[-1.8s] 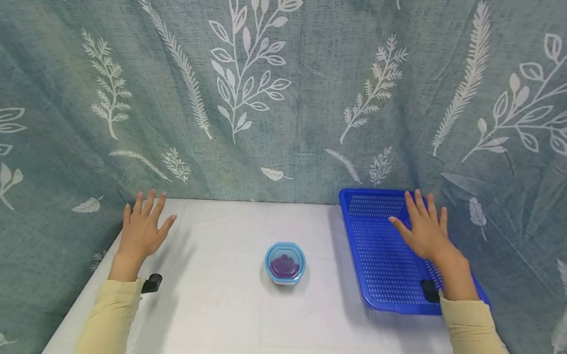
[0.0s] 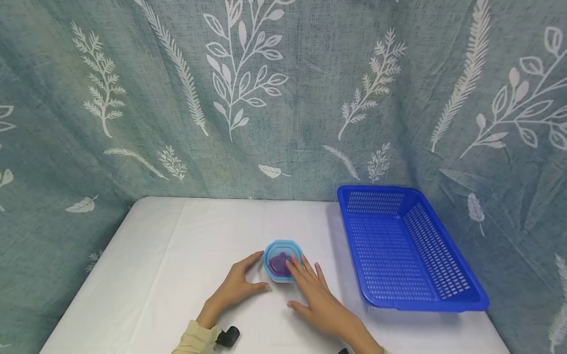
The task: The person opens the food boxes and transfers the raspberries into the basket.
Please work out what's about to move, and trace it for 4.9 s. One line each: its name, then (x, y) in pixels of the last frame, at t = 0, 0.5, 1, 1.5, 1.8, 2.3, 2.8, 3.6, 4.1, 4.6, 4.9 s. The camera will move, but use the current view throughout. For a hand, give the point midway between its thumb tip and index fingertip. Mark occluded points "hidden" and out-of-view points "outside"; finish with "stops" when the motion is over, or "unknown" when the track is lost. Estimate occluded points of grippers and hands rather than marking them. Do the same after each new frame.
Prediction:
blue plastic lid: (283, 261) (282, 261) (282, 261) (283, 260) (282, 260) (282, 259) (282, 255) (285, 251) (288, 244) (291, 227) (291, 220)
left hand: (274, 264) (285, 261) stops
right hand: (295, 277) (296, 268) (295, 266) (297, 268) (296, 268) (296, 268) (295, 262) (300, 254) (302, 242) (303, 224) (304, 215)

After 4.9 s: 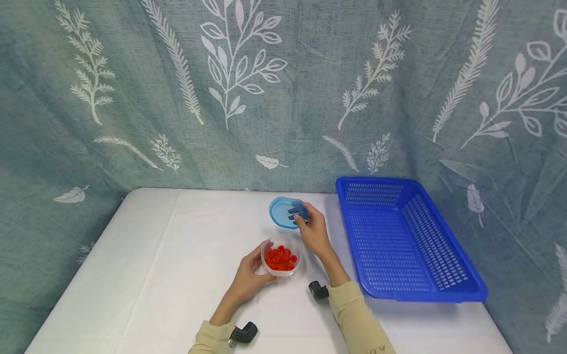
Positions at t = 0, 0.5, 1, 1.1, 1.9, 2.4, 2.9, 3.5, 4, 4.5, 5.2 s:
right hand: (302, 208) (304, 208) (303, 209) (304, 209) (303, 211) (302, 210) (291, 206) (282, 228) (289, 247) (293, 257) (292, 256)

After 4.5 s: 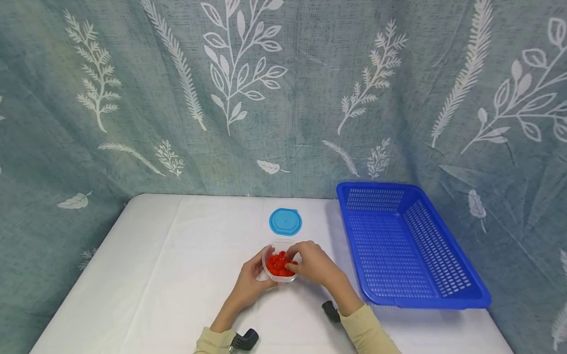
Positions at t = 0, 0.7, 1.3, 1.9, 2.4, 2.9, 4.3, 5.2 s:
red raspberry: hidden hidden (286, 255) (289, 252) (294, 253) (316, 230) (357, 195) (354, 214)
right hand: (293, 261) (293, 260) (291, 254) (293, 251) (298, 251) (321, 230) (360, 195) (356, 212)

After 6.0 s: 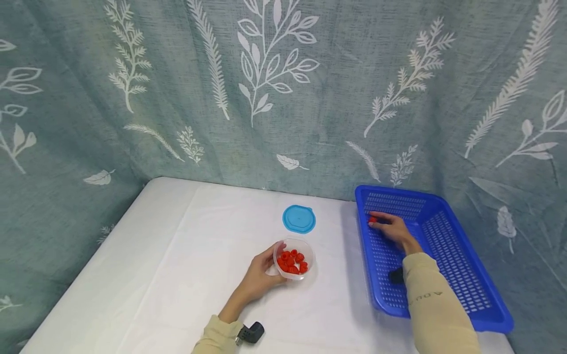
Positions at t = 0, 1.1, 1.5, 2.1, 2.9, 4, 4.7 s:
right hand: (373, 217) (356, 185) (322, 223) (299, 263) (299, 264) (301, 258) (306, 259)

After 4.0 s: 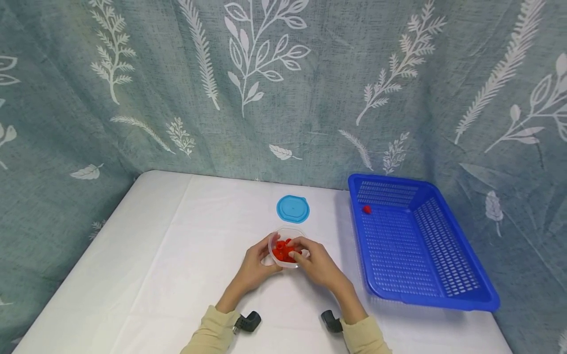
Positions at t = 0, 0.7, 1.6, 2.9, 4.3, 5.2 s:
red raspberry: (291, 249) (296, 249) (329, 244) (390, 182) (374, 208) (374, 207)
right hand: (295, 248) (300, 249) (333, 240) (390, 182) (377, 207) (377, 206)

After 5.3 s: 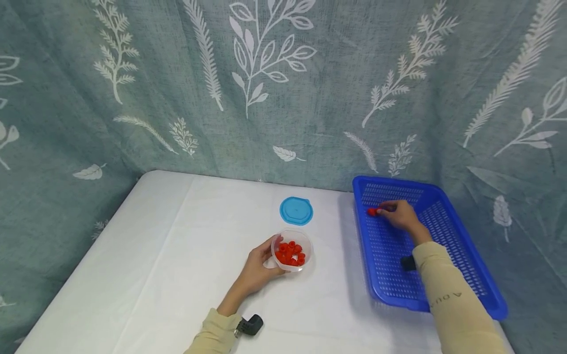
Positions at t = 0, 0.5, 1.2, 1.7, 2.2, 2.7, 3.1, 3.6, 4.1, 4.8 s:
right hand: (383, 207) (378, 183) (322, 215) (303, 248) (294, 253) (292, 255) (292, 254) (294, 256) (294, 253) (300, 251)

